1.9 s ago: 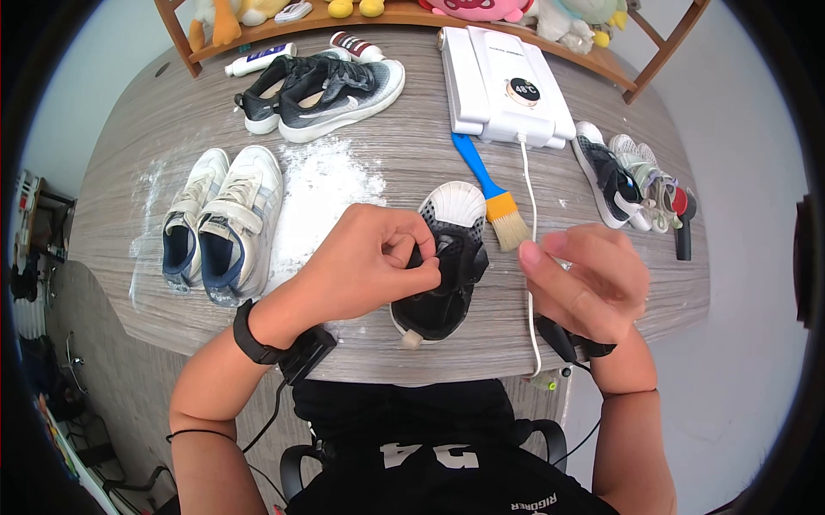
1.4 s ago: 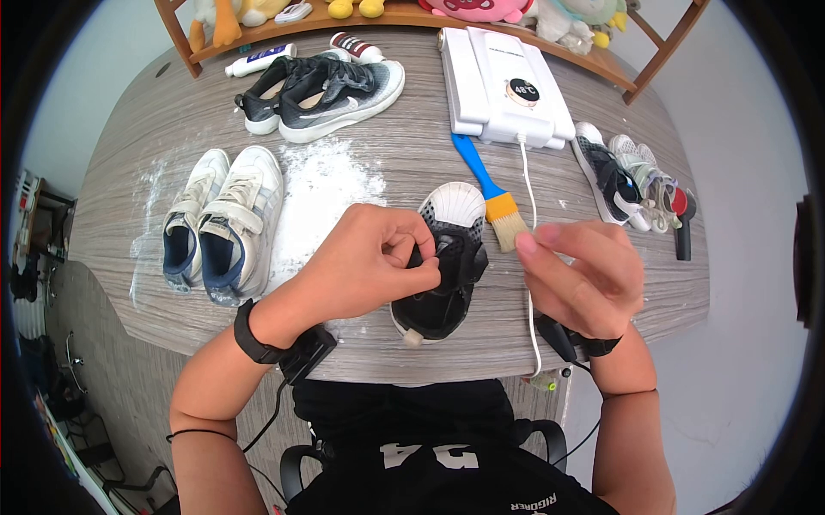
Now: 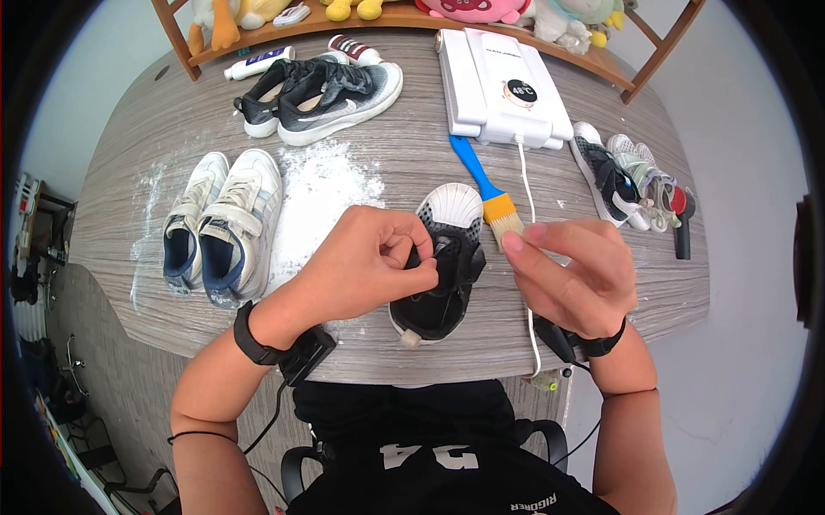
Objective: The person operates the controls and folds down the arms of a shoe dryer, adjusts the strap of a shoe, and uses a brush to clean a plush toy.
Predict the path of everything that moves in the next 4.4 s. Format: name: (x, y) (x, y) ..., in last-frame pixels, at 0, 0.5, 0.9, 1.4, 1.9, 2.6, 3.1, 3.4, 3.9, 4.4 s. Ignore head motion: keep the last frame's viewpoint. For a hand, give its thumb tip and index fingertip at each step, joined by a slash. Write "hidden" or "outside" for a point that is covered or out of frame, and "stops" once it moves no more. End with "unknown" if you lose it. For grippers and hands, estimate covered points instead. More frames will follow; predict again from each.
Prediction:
right hand: (514, 257)/(502, 245) (511, 253)/(499, 245) (509, 247)/(498, 244) (499, 243)/(488, 226) (469, 257)/(474, 245) (459, 277)/(472, 260) (471, 248)/(473, 232) (490, 217)/(494, 199) (470, 244)/(456, 239) (472, 241)/(467, 224)

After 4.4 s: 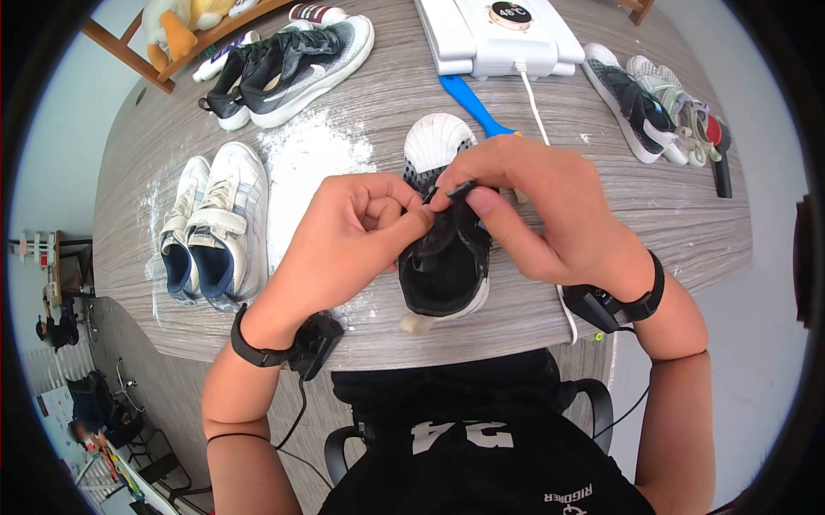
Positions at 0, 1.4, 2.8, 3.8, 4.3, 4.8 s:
right hand: (471, 197)/(459, 178) (463, 219)/(444, 198) (463, 220)/(450, 206) (470, 233)/(459, 210) (467, 217)/(455, 200) (469, 226)/(456, 215)

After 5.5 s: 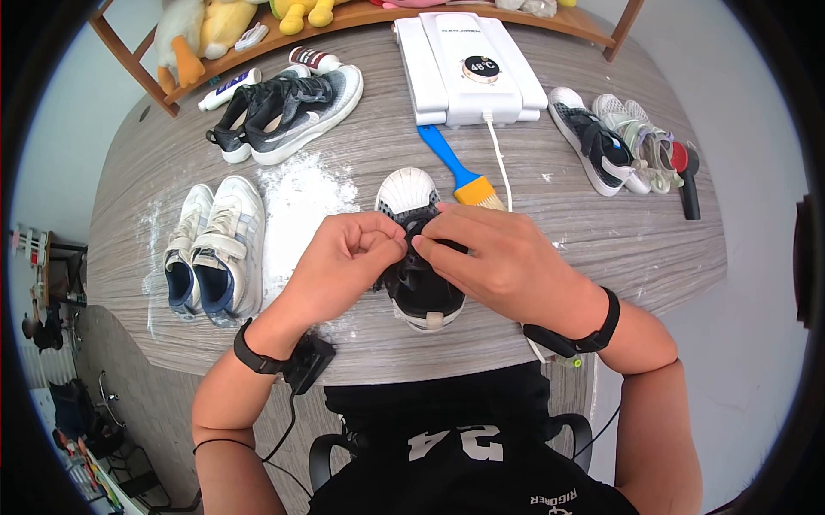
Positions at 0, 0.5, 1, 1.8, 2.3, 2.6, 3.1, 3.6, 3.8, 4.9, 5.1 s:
left hand: (401, 246)/(406, 252) (400, 254)/(406, 255) (396, 254)/(403, 258) (403, 261)/(404, 264) (406, 254)/(405, 262) (406, 256)/(407, 260) (402, 260)/(400, 259) (402, 265)/(399, 261) (398, 261)/(396, 257) (401, 268)/(397, 250) (396, 271)/(397, 251)
right hand: (441, 261)/(424, 244) (450, 272)/(429, 252) (450, 275)/(432, 255) (449, 273)/(444, 261) (439, 265)/(429, 257) (439, 264)/(431, 258) (436, 257)/(426, 247) (438, 259)/(424, 250) (431, 257)/(423, 249) (437, 256)/(431, 233) (435, 260)/(432, 237)

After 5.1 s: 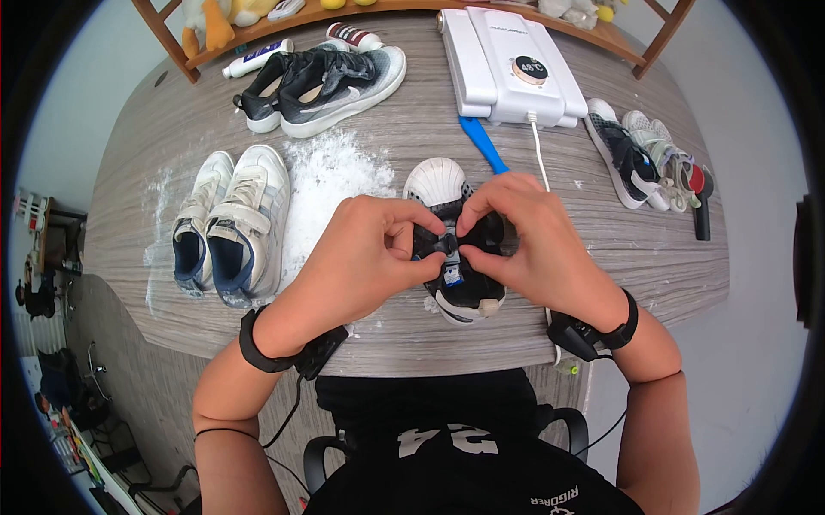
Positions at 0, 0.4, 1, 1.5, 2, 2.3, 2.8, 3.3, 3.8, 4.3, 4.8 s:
small black shoe with white shell toe: (452, 242) (447, 243) (448, 244) (447, 244) (447, 245) (446, 244) (447, 247) (447, 250) (450, 266) (450, 272) (450, 273)
left hand: (435, 261)/(437, 240) (434, 260)/(429, 238) (435, 261)/(429, 240) (435, 267)/(427, 244) (436, 267)/(426, 243) (439, 267)/(426, 244) (439, 263)/(429, 235) (456, 263)/(443, 239) (436, 259)/(437, 241) stops
right hand: (474, 253)/(478, 229) (464, 245)/(474, 229) (489, 253)/(484, 230) (478, 258)/(473, 237) (469, 254)/(458, 234) (466, 251)/(455, 235) (460, 248)/(451, 231) (463, 244)/(448, 235) (460, 250)/(449, 239) (459, 258)/(446, 249) (459, 262)/(448, 256)

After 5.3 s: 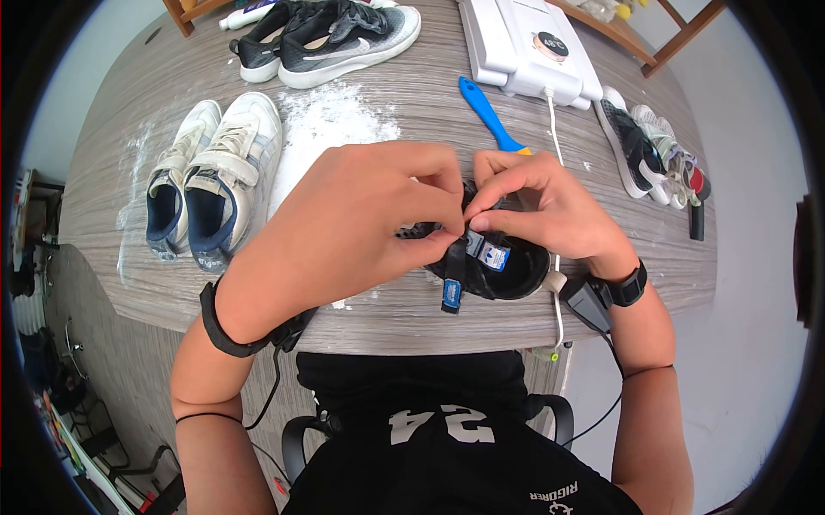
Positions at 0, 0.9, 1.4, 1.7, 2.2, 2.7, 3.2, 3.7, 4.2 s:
small black shoe with white shell toe: (469, 245) (469, 243) (478, 245) (481, 251) (485, 257) (484, 258) (488, 244) (477, 240) (475, 236)
left hand: (437, 233)/(449, 224) (433, 237)/(441, 230) (440, 248)/(451, 238) (443, 257)/(454, 246) (446, 261)/(456, 252) (442, 260)/(453, 248) (444, 239)/(463, 230) (441, 241)/(458, 229) (439, 233)/(457, 218)
right hand: (474, 229)/(462, 222) (475, 228)/(466, 222) (482, 227)/(469, 214) (481, 235)/(469, 219) (480, 247)/(471, 232) (498, 238)/(492, 229) (510, 220)/(504, 208) (497, 242)/(493, 225) (499, 237)/(499, 225)

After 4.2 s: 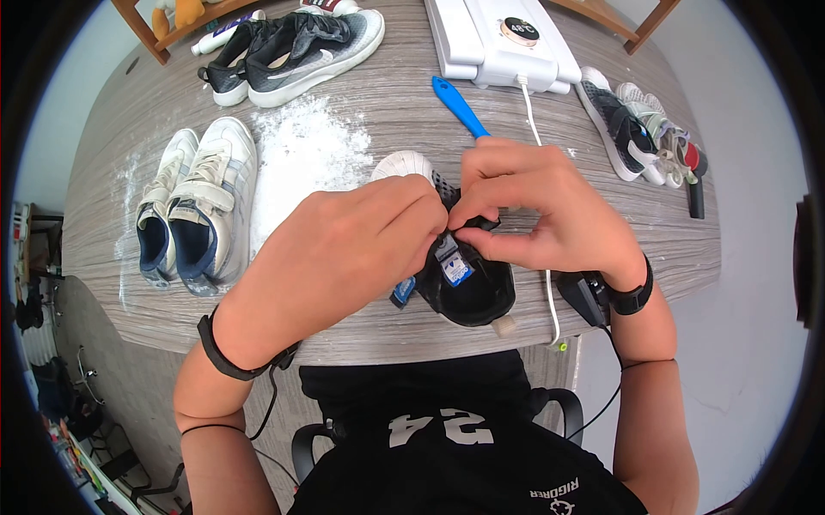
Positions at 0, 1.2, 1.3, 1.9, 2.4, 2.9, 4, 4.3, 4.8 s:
left hand: (410, 241)/(424, 225) (404, 241)/(422, 222) (405, 238)/(423, 219) (407, 232)/(424, 215) (401, 243)/(413, 224) (403, 240)/(407, 228) (406, 247)/(411, 240) (391, 217)/(398, 211) (408, 217)/(427, 192)
right hand: (474, 239)/(471, 227) (452, 234)/(466, 232) (449, 234)/(460, 230) (460, 227)/(473, 219) (455, 228)/(460, 224) (459, 223)/(464, 218) (478, 230)/(477, 217) (477, 215)/(469, 200) (454, 217)/(460, 212)

